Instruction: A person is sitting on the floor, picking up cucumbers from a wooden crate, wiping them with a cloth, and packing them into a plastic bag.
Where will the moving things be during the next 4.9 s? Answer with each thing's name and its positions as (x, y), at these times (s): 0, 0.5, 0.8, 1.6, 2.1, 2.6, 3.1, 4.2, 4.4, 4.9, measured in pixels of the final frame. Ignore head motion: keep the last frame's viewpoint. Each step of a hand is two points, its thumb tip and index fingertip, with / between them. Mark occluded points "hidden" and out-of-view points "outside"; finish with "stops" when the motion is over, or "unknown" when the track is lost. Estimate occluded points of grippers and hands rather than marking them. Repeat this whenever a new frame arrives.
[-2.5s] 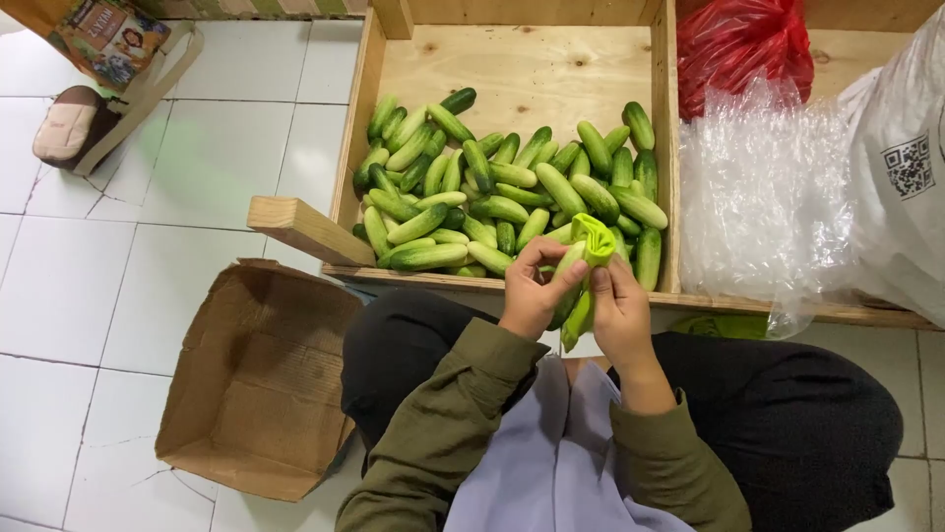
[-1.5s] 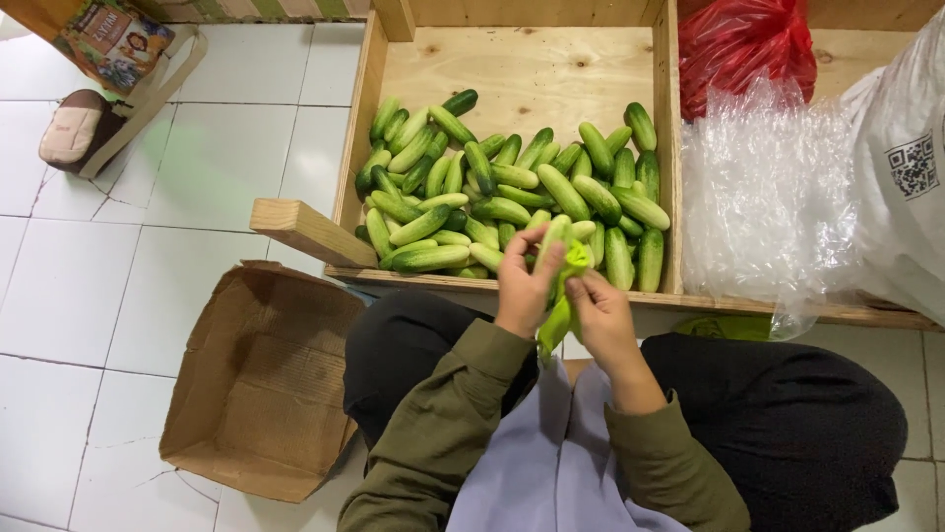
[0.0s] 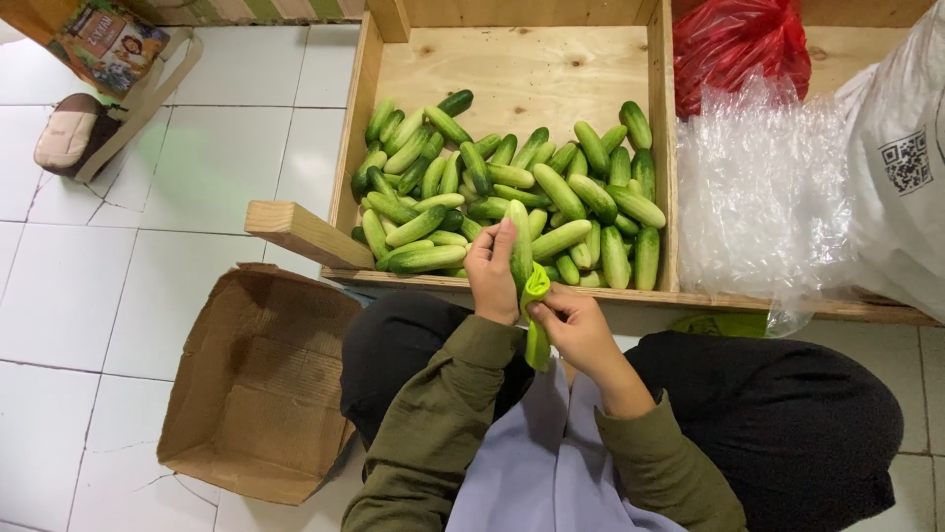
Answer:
pale green cucumber with dark end: (518, 245) (570, 255) (563, 263) (563, 269) (526, 250) (554, 264) (544, 248) (701, 318) (704, 315) (707, 310)
lime green cloth: (536, 307) (576, 281) (581, 268) (581, 266) (548, 295) (572, 275) (570, 269) (585, 252) stops
left hand: (504, 225)/(515, 235) (560, 244)/(566, 250) (546, 241)/(553, 257) (546, 237)/(566, 240) (502, 230)/(527, 220) (555, 242)/(558, 226) (542, 234)/(536, 215) (698, 250)/(709, 231) (723, 233)/(721, 201) (749, 201)/(746, 189)
right hand: (530, 307)/(526, 302) (582, 272)/(570, 271) (581, 266)/(567, 267) (584, 261)/(574, 291) (546, 292)/(550, 316) (565, 271)/(556, 278) (568, 270)/(561, 274) (699, 311)/(689, 307) (704, 308)/(690, 304) (707, 302)/(693, 301)

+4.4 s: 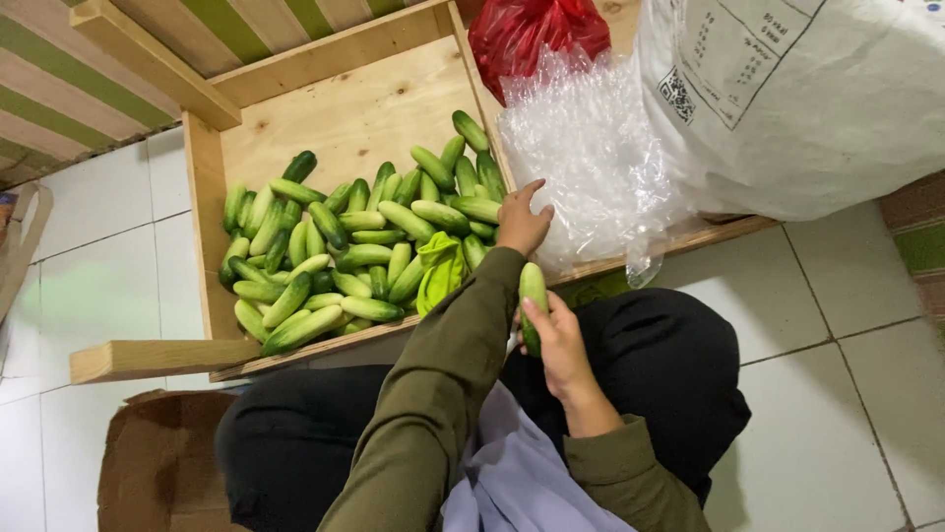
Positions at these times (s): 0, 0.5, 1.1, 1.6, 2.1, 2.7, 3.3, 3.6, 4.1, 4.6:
pale green cucumber with dark end: (533, 306) (531, 301) (521, 309) (494, 306) (435, 304) (432, 310) (423, 344) (388, 341) (362, 341) (356, 348)
clear plastic bag: hidden (549, 193) (465, 210) (416, 311) (378, 321) (379, 327) (380, 320) (411, 316) (391, 357) (361, 367)
left hand: (552, 213)/(542, 183) (552, 180)/(545, 170) (437, 211)/(446, 207) (397, 310)/(406, 310) (355, 318)/(369, 319) (385, 330)/(388, 322) (375, 337)/(360, 319) (401, 340)/(390, 320) (405, 353)/(393, 328) (382, 353)/(379, 334)
right hand: (526, 301)/(522, 298) (524, 295)/(521, 296) (512, 307)/(514, 303) (449, 331)/(473, 290) (388, 329)/(416, 298) (394, 324)/(416, 296) (423, 359)/(441, 324) (400, 358)/(392, 322) (342, 359)/(339, 315) (345, 335)/(352, 347)

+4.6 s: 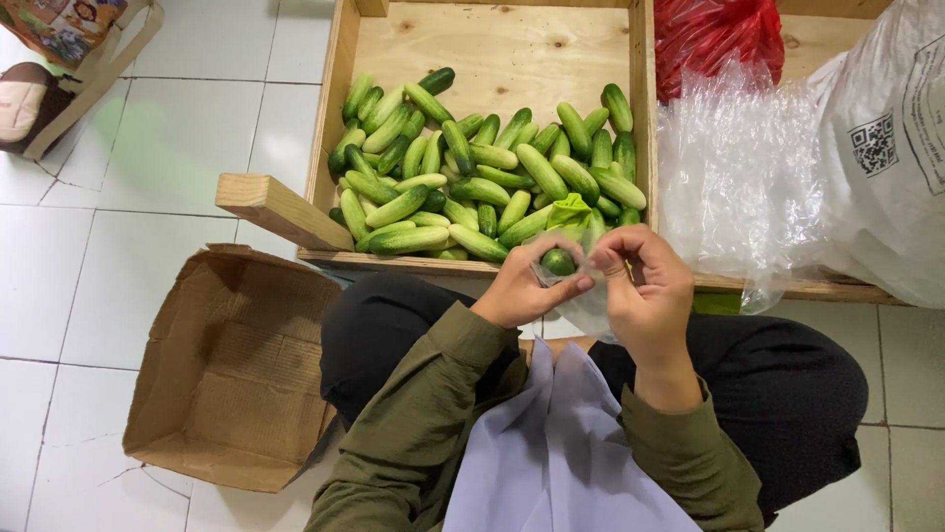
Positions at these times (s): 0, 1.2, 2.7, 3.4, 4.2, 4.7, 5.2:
pale green cucumber with dark end: (558, 263) (517, 234) (511, 235) (500, 232) (518, 240) stops
clear plastic bag: (576, 281) (510, 164) (511, 173) (498, 176) (504, 175) (492, 175) (492, 175)
left hand: (591, 276)/(584, 258) (533, 224)/(530, 205) (532, 218)/(524, 214) (517, 211)/(515, 205) (530, 209)/(532, 206) (464, 194)/(537, 222) (464, 190)/(539, 221)
right hand: (596, 242)/(596, 256) (581, 255)/(584, 250) (600, 236)/(575, 215) (584, 254)/(572, 221) (541, 264)/(546, 239) (510, 282)/(527, 238) (509, 284)/(526, 240)

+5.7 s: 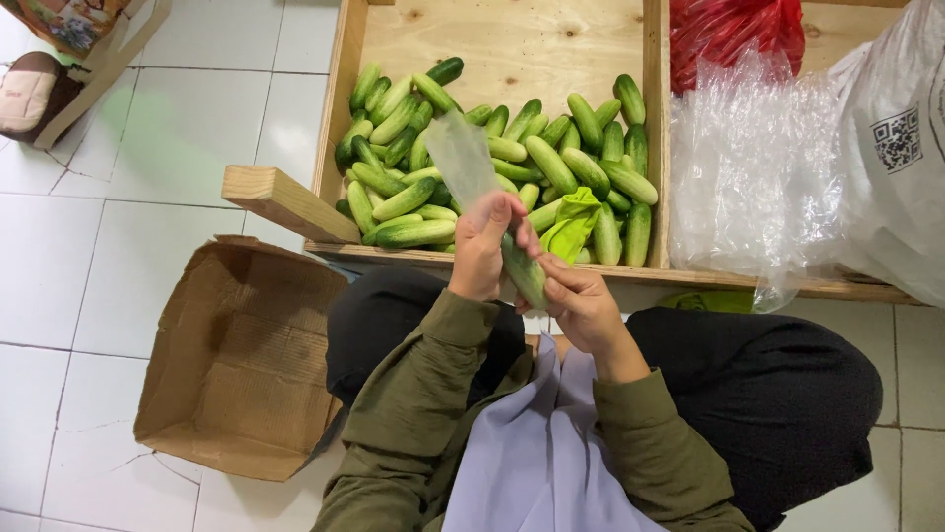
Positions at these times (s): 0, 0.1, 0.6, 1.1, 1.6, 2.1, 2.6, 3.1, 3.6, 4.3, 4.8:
pale green cucumber with dark end: (521, 266) (521, 275) (528, 329) (526, 340) (526, 341) (552, 324) (576, 307) (600, 291) (555, 244) (554, 244) (563, 237)
clear plastic bag: (487, 199) (491, 199) (574, 271) (580, 279) (589, 290) (608, 261) (603, 236) (596, 280) (553, 237) (550, 233) (560, 232)
left hand: (502, 196)/(525, 210) (501, 195)/(523, 217) (596, 281)/(582, 304) (595, 289)/(565, 316) (603, 304)/(573, 324) (590, 274)/(587, 284) (581, 242)/(585, 238) (590, 248)/(587, 238) (552, 217)/(548, 218) (546, 221)/(541, 222) (554, 226)/(553, 226)
right hand: (538, 286)/(530, 255) (537, 285)/(528, 257) (554, 256)/(557, 246) (639, 295)/(598, 205) (617, 275)/(610, 270) (655, 249)/(653, 248) (639, 224)/(654, 215) (568, 237)/(563, 236) (530, 248)/(522, 239) (536, 250)/(537, 253) (550, 252)/(548, 258)

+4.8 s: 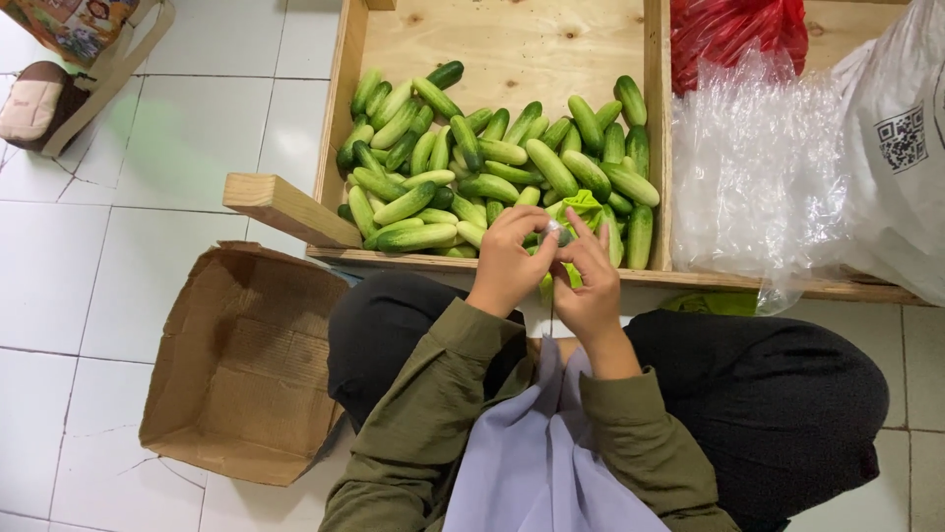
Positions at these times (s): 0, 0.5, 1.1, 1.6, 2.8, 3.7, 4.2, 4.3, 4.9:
pale green cucumber with dark end: (563, 241) (570, 242) (577, 248) (577, 286) (566, 284) (565, 297) (574, 299) (577, 298) (572, 309)
clear plastic bag: (560, 235) (567, 235) (573, 241) (577, 274) (572, 272) (570, 288) (579, 294) stops
left hand: (554, 230)/(553, 229) (562, 225)/(561, 224) (572, 236)/(571, 234) (588, 264)/(581, 254) (576, 261)/(575, 254) (585, 254)/(588, 240) (592, 268)/(599, 265) (588, 261)/(599, 255) (601, 272)/(604, 254)
right hand: (550, 255)/(548, 262) (559, 254)/(558, 259) (580, 252)/(568, 254) (593, 249)/(595, 251) (584, 259)/(590, 255) (590, 250)/(587, 241) (601, 245)/(591, 260) (603, 245)/(594, 256) (623, 239)/(619, 248)

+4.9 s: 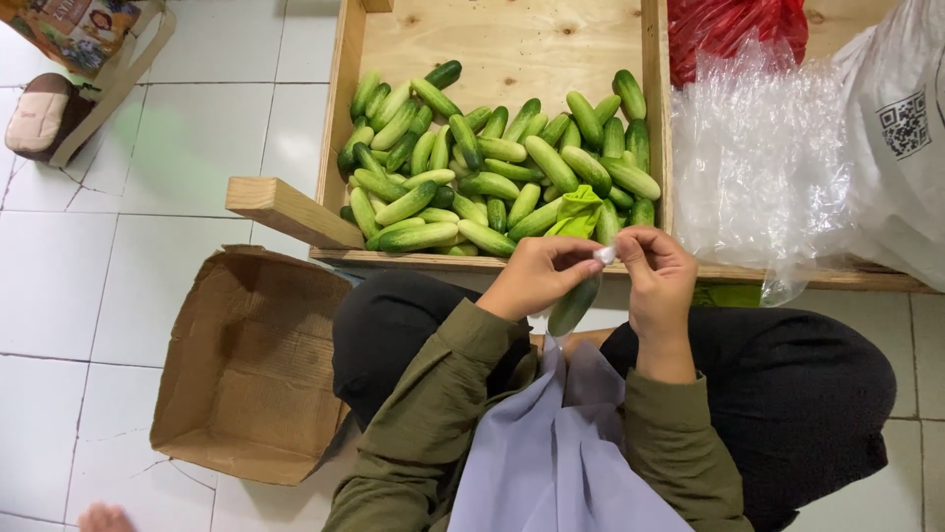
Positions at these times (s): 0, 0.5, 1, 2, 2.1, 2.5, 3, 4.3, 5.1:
pale green cucumber with dark end: (573, 303) (534, 261) (252, 380) (305, 445) (307, 444) (316, 442) (326, 440) stops
lime green cloth: (577, 214) (577, 214) (577, 214) (577, 214) (577, 214) (577, 214) (577, 214) (573, 235) (573, 231)
clear plastic bag: (579, 293) (526, 248) (240, 375) (298, 445) (300, 444) (309, 442) stops
pale green cucumber: (487, 238) (487, 238) (487, 238) (487, 238) (487, 238) (487, 238) (487, 238) (519, 213) (561, 162)
open brown cardboard box: (253, 365) (253, 365) (253, 365) (287, 347) (288, 346) (278, 349) (255, 360) (296, 341) (296, 341)
left hand: (601, 266)/(604, 248) (508, 217)/(497, 208) (197, 453)/(168, 455) (317, 457)/(305, 454) (315, 457)/(304, 454) (292, 452)/(278, 464) (247, 458)/(194, 481) (536, 199)/(523, 198) (546, 160)/(550, 160)
right hand: (622, 232)/(619, 241) (547, 277)/(530, 260) (249, 399)/(251, 375) (316, 454)/(324, 442) (327, 451)/(333, 439) (331, 438)/(337, 424) (281, 450)/(266, 440) (576, 261)/(570, 239) (582, 245)/(581, 239)

